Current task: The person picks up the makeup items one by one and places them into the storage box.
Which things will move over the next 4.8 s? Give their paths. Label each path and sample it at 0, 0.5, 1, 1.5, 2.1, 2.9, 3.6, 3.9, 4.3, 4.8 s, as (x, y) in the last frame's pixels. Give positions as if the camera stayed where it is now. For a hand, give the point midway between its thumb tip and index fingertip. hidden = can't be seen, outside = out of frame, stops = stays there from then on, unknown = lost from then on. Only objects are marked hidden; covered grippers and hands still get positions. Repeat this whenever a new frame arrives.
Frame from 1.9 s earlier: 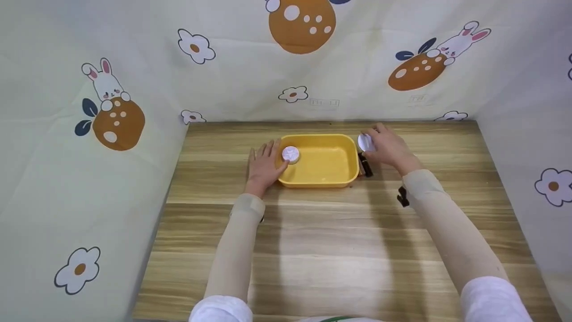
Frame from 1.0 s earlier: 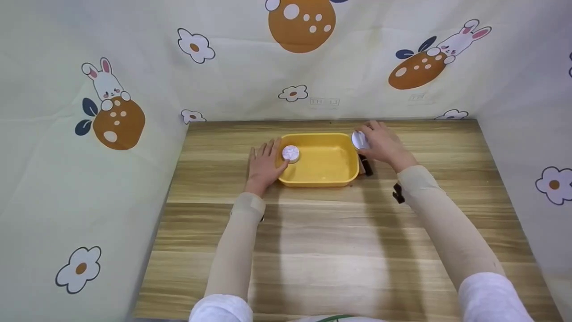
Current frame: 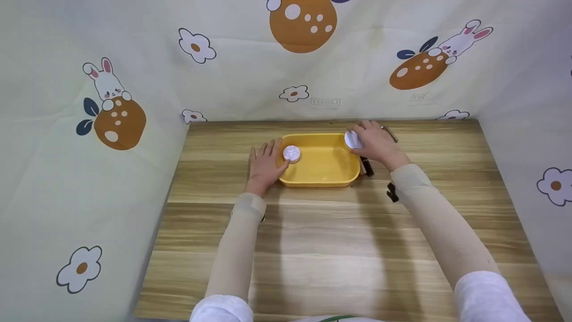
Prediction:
round white compact: (353, 140) (346, 141) (339, 143) (332, 144) (324, 147) (315, 152) (313, 154) stops
right hand: (345, 143) (339, 144) (331, 145) (324, 147) (317, 151) (308, 155) (306, 158) (305, 159) stops

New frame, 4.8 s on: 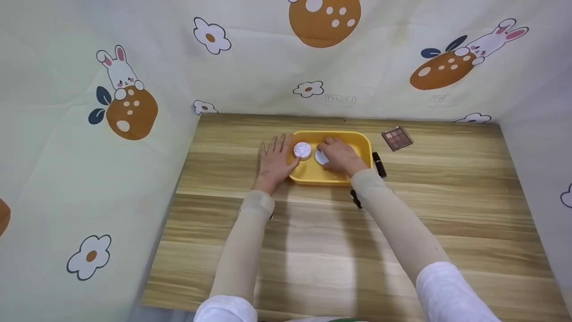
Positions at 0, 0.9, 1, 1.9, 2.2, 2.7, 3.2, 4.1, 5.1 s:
right hand: (317, 161) (319, 159) (319, 158) (321, 156) (324, 155) (328, 153) (338, 150) (355, 147) (370, 151)

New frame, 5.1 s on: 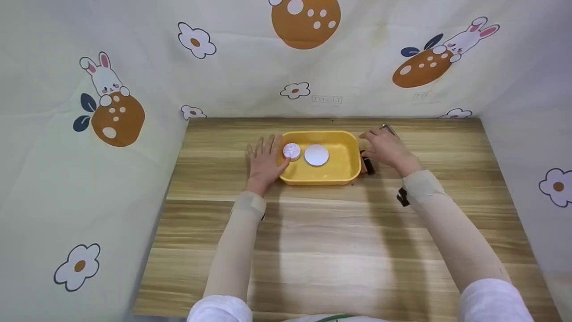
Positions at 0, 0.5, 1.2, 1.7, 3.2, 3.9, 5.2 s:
right hand: (358, 149) (362, 154) (364, 163) (364, 166) (369, 166) stops

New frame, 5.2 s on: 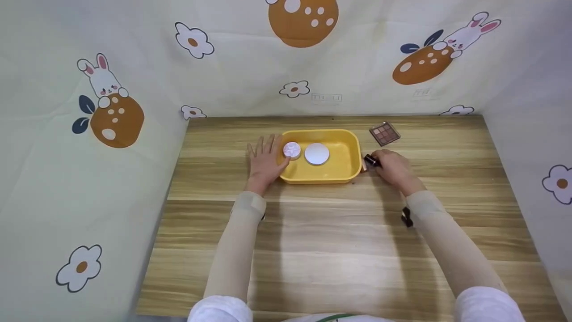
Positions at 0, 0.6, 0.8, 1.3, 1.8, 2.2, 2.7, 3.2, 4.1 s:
black mascara tube: (374, 162) (375, 158) (376, 154) (375, 150) (371, 146) (366, 144) (358, 144) (348, 145) (333, 151)
right hand: (372, 164) (373, 160) (373, 157) (372, 153) (367, 148) (363, 147) (354, 146) (345, 147) (329, 152)

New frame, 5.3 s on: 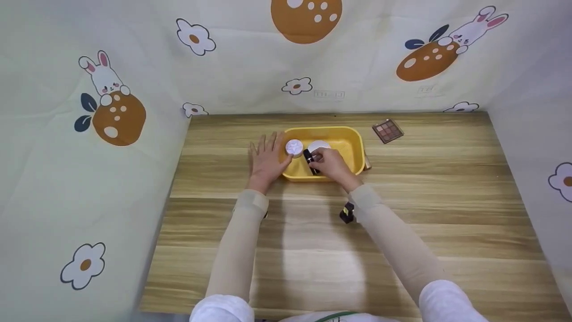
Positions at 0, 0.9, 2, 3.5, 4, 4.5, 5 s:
black mascara tube: (311, 161) (300, 165) (300, 167) (297, 173) stops
right hand: (307, 163) (297, 169) (297, 171) (309, 164) (318, 157) (326, 150) (338, 141)

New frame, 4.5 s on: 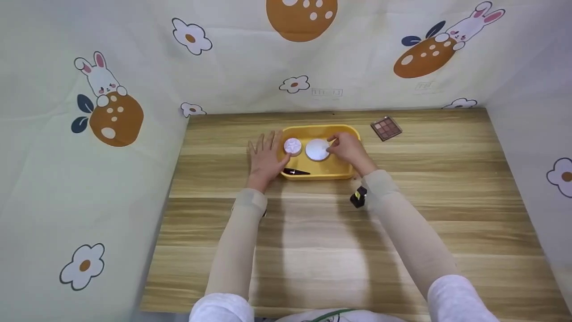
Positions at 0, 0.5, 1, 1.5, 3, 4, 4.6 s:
right hand: (325, 149) (336, 139) (349, 135) (358, 137) (362, 151) (361, 156) (363, 157)

